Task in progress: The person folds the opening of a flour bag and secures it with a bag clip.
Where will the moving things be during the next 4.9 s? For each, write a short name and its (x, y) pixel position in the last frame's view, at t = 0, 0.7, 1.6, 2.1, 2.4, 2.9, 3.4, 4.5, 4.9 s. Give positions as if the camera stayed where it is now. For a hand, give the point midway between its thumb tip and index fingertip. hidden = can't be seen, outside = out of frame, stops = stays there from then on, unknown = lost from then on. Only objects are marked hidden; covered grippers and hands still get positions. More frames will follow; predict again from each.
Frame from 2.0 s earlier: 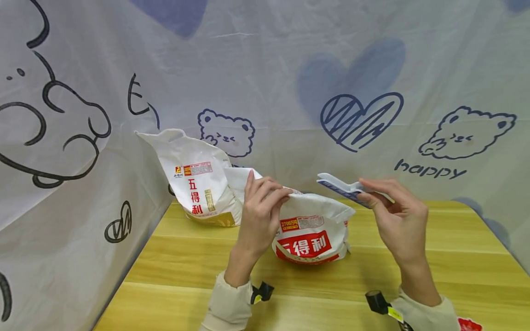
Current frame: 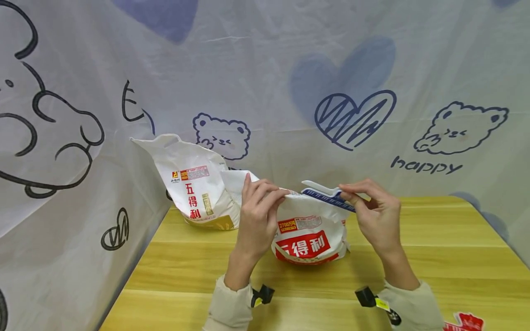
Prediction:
blue and white bag clip: (329, 196) (323, 199) (315, 201) (311, 202) stops
right hand: (336, 190) (330, 193) (323, 195) (320, 197) (319, 198) (318, 199) (316, 200) (320, 198) (329, 202)

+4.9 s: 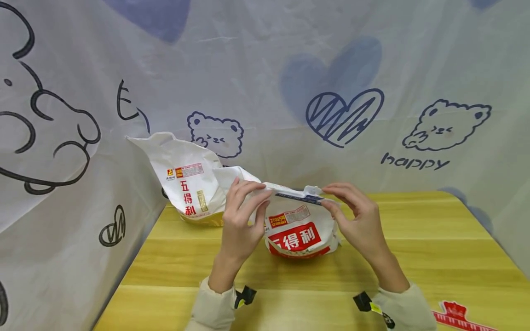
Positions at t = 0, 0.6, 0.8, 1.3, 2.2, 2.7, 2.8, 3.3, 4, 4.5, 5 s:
white flour bag with red label: (293, 222) (291, 221) (291, 221) (291, 221) (293, 219) (293, 219) (293, 219) (294, 218) (293, 219) (302, 212) (322, 206)
left hand: (268, 195) (269, 210) (272, 216) (286, 234) (291, 240) (289, 236) (288, 236) (292, 238) (290, 238) (297, 231) (315, 225)
right hand: (319, 197) (321, 212) (323, 215) (315, 227) (308, 240) (308, 238) (307, 238) (309, 237) (312, 239) (320, 233) (339, 229)

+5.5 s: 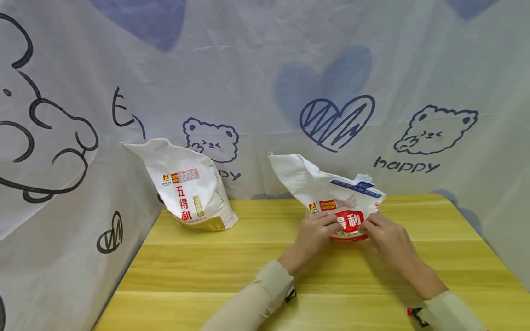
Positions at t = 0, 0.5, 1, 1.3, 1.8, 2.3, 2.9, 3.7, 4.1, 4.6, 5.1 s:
white flour bag with red label: (341, 204) (359, 200) (376, 194) (384, 189) (393, 184) (394, 185) (394, 183) stops
left hand: (334, 223) (351, 219) (367, 214) (374, 210) (381, 206) (383, 211) (381, 212) (366, 214) (345, 213) (319, 211) (294, 210)
right hand: (355, 227) (371, 225) (388, 219) (395, 214) (405, 206) (408, 205) (406, 207) (405, 208) (403, 208) (398, 204) (384, 201)

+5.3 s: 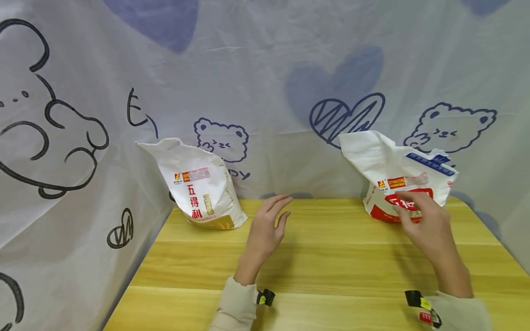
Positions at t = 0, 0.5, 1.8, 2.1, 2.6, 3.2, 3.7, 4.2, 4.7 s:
left hand: (288, 204) (264, 197) (215, 194) (209, 195) (200, 200) (194, 201) (187, 201) (194, 203) (196, 204)
right hand: (387, 200) (369, 202) (298, 205) (282, 206) (262, 207) (240, 206) (222, 205) (212, 207) (215, 209)

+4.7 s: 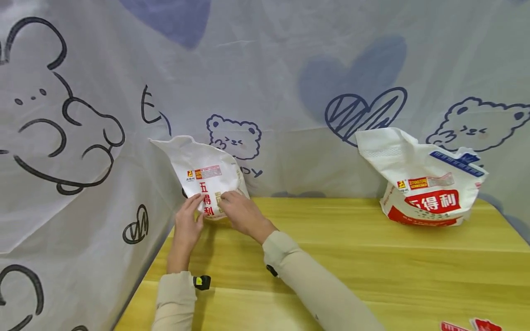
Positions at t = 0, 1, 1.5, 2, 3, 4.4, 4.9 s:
white flour bag with gold base: (209, 181) (209, 184) (209, 186) (210, 187) (220, 191) (228, 192) (234, 192)
left hand: (206, 202) (211, 206) (211, 208) (212, 209) (223, 214) (231, 216) (235, 218)
right hand: (226, 208) (226, 205) (227, 204) (230, 206) (240, 212) (248, 214) (252, 215)

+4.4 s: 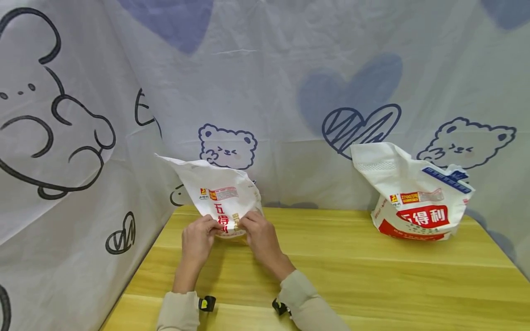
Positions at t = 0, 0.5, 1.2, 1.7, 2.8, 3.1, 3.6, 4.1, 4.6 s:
white flour bag with gold base: (222, 200) (228, 200) (239, 202) (252, 204) (277, 212) (284, 215) (296, 221) (306, 225) (310, 229)
left hand: (223, 225) (228, 227) (238, 230) (251, 231) (276, 239) (282, 241) (294, 248) (304, 255) (310, 258)
right hand: (241, 223) (246, 224) (258, 228) (270, 230) (295, 237) (303, 240) (317, 248) (329, 252) (334, 255)

